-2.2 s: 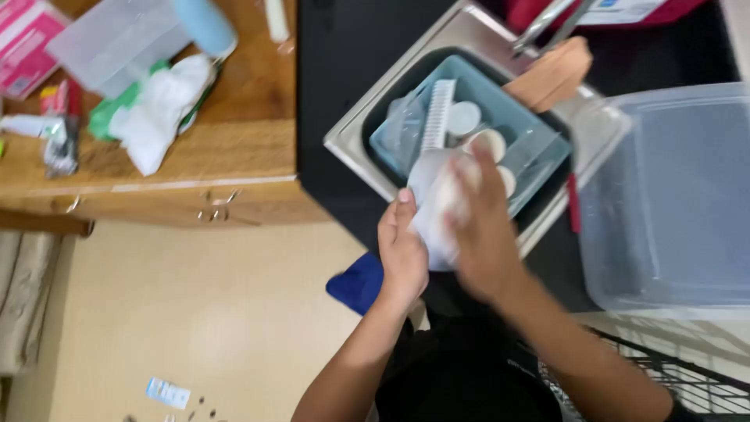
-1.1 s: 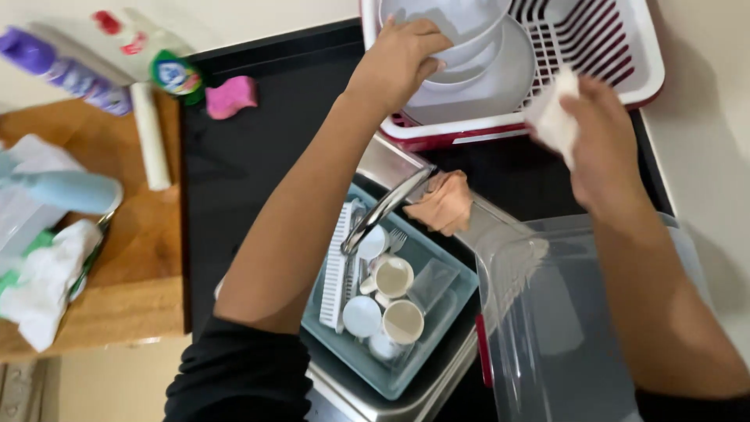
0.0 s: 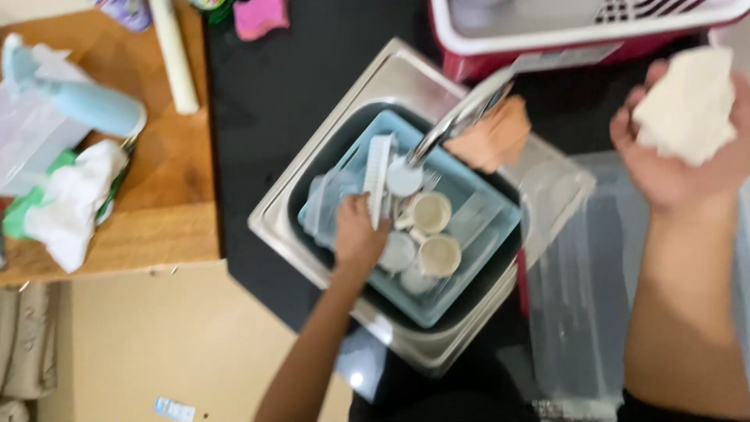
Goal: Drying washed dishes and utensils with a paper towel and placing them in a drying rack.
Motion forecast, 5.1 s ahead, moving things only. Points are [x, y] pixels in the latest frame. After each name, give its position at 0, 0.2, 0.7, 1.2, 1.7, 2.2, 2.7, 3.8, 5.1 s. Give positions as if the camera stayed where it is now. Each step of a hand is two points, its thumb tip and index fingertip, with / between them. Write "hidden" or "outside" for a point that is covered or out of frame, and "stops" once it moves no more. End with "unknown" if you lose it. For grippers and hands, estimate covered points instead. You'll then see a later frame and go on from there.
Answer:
white paper towel: [687, 105] [606, 252] [505, 364] [489, 309] [451, 300] [365, 328] [281, 355] [273, 284] hidden
white slotted plastic basket: [377, 178] [382, 188] [394, 192] [378, 204] [319, 287] [313, 344] [288, 350] [294, 319] [277, 346]
left hand: [387, 221]/[366, 194] [388, 243]/[373, 208] [406, 227]/[402, 195] [395, 225]/[402, 184] [318, 358]/[289, 301] [313, 398]/[292, 352] [288, 413]/[269, 361] [298, 384]/[277, 333] [278, 405]/[254, 353]
right hand: [735, 85]/[687, 84] [640, 239]/[585, 224] [510, 348]/[486, 326] [494, 292]/[473, 284] [454, 296]/[433, 278] [305, 298]/[277, 285] [301, 379]/[275, 361] [282, 314]/[270, 260] [265, 280]/[261, 271]

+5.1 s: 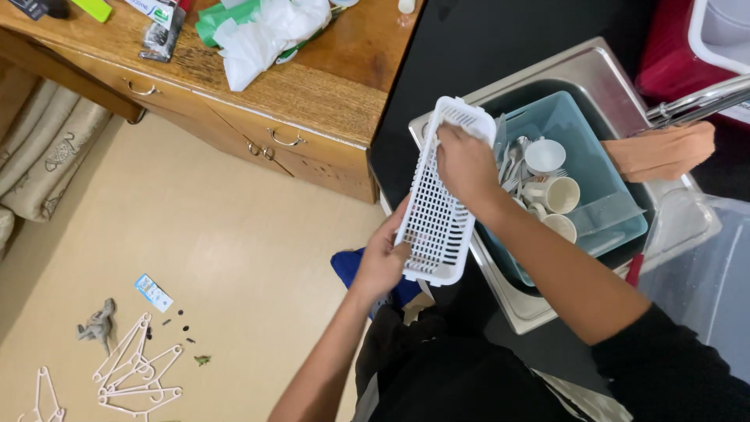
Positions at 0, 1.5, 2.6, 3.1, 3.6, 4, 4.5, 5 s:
white paper towel: hidden [446, 165] hidden [418, 225] [437, 221] [441, 223] [455, 194] [414, 200]
white slotted plastic basket: [446, 193] [444, 175] [459, 161] [485, 170] [483, 150] [481, 157] [469, 155] [426, 143]
left hand: [406, 250]/[414, 194] [409, 221]/[407, 193] [419, 204]/[418, 183] [422, 209]/[407, 179] [425, 222]/[407, 196] [431, 230]/[410, 199] [422, 237]/[395, 203] [393, 189]/[388, 162]
right hand: [442, 146]/[441, 138] [465, 152]/[455, 143] [418, 235]/[416, 231] [437, 222]/[428, 209] [438, 222]/[429, 196] [454, 205]/[428, 196] [478, 178]/[453, 173] [413, 222]/[408, 200]

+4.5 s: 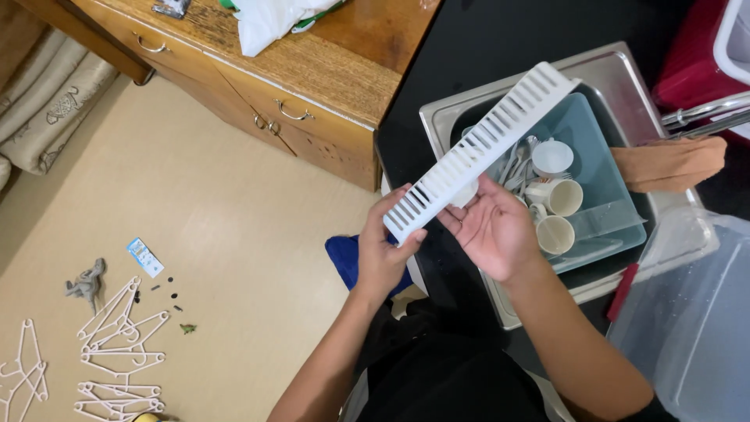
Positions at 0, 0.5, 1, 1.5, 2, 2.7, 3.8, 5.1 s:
white paper towel: [462, 190] [421, 191] [410, 179] [410, 186] [412, 185] [412, 154] [424, 130] [402, 159]
white slotted plastic basket: [480, 152] [439, 134] [431, 173] [440, 199] [438, 212] [440, 226] [427, 230] [392, 244]
left hand: [424, 230]/[400, 193] [401, 178]/[397, 151] [383, 186]/[416, 173] [397, 195]/[401, 164] [402, 209]/[408, 190] [416, 216]/[400, 183] [412, 209]/[412, 179] [374, 220]/[374, 197]
right hand: [487, 176]/[462, 168] [418, 213]/[414, 191] [417, 202]/[420, 177] [414, 183]/[413, 169] [409, 181]/[410, 169] [416, 159]/[415, 138] [432, 159]/[426, 137] [403, 168]/[395, 145]

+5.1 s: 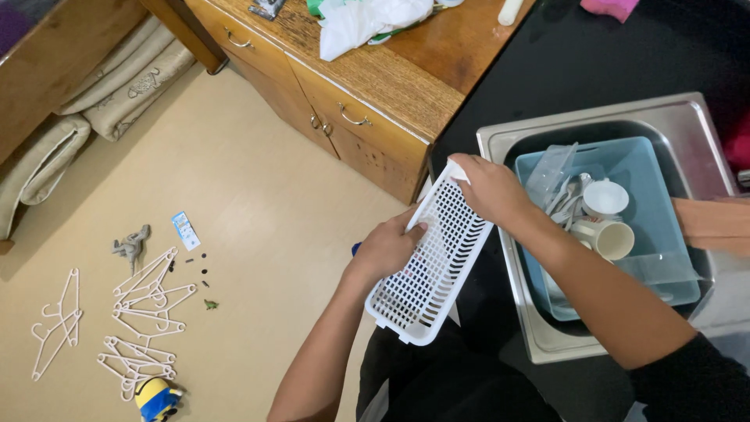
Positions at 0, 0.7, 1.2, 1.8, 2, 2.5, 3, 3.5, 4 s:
white paper towel: [457, 172] [450, 195] [446, 211] [456, 174] [423, 273] [438, 255] [441, 255] [413, 260] [400, 277]
white slotted plastic basket: [436, 252] [437, 244] [449, 237] [461, 234] [448, 223] [456, 221] [451, 219] [437, 209] [424, 205]
left hand: [423, 225]/[425, 204] [429, 216]/[430, 187] [434, 216]/[431, 196] [437, 207]/[441, 199] [420, 203]/[425, 192] [430, 201]/[430, 188] [424, 200]/[425, 189] [404, 194]/[415, 185] [391, 193]/[403, 182]
right hand: [457, 181]/[452, 157] [479, 195]/[477, 192] [451, 217]/[450, 198] [462, 192]/[459, 178] [434, 282]/[433, 271] [454, 252]/[447, 247] [455, 256]/[447, 254] [425, 269]/[419, 261] [401, 287]/[399, 273]

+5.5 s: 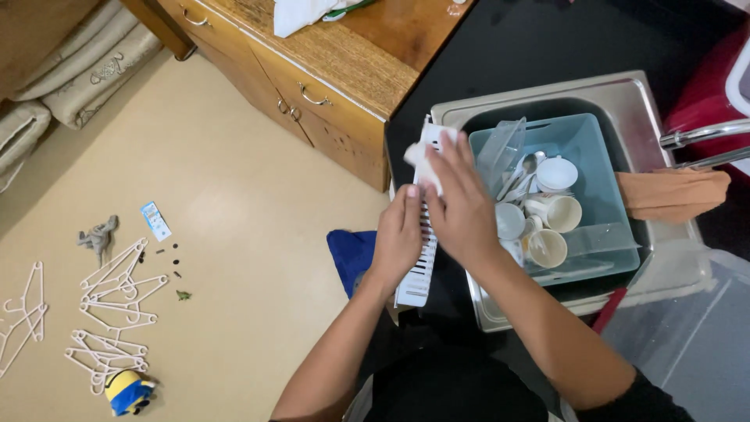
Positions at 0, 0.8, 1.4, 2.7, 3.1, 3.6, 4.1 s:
white paper towel: [423, 162] [448, 154] [403, 204] [440, 173] [415, 190] [367, 205] [366, 186]
white slotted plastic basket: [424, 218] [419, 224] [388, 241] [392, 223] [403, 228] [408, 192] [399, 200]
left hand: [414, 189]/[427, 203] [401, 207]/[403, 224] [365, 204]/[397, 218] [334, 190]/[376, 189] [365, 193]/[376, 203] [318, 193]/[339, 225] [317, 195]/[345, 219]
right hand: [432, 178]/[436, 147] [450, 155]/[446, 143] [391, 215]/[389, 195] [430, 195]/[431, 169] [421, 195]/[425, 176] [371, 203]/[359, 178] [374, 204]/[360, 172]

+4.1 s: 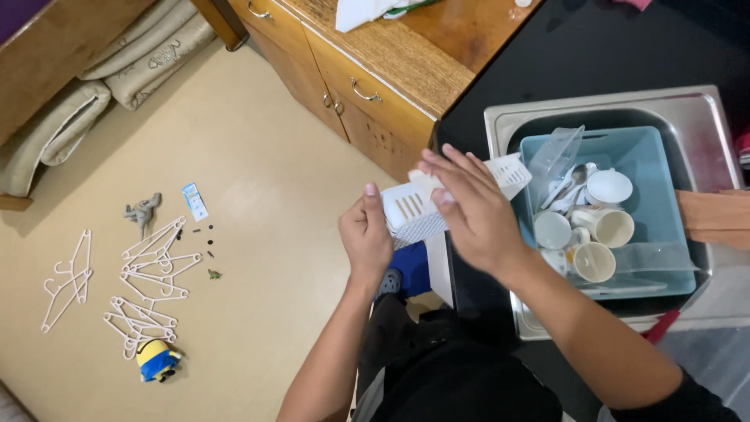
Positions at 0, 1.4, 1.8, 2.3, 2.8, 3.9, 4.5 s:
white paper towel: [424, 183] [446, 217] [441, 208] [426, 206] [414, 220] [435, 230] [442, 230]
white slotted plastic basket: [452, 199] [486, 223] [462, 180] [457, 188] [469, 194] [478, 224] [477, 235]
left hand: [370, 188]/[393, 215] [424, 241]/[418, 242] [405, 200]/[414, 224] [400, 210]/[408, 232] [403, 216]/[414, 233] [403, 222]/[407, 249] [422, 219]/[421, 242]
right hand: [432, 201]/[419, 168] [448, 227]/[435, 205] [447, 227]/[433, 205] [443, 229]/[424, 211] [433, 241]/[413, 212] [445, 254]/[424, 237] [442, 242]/[432, 215]

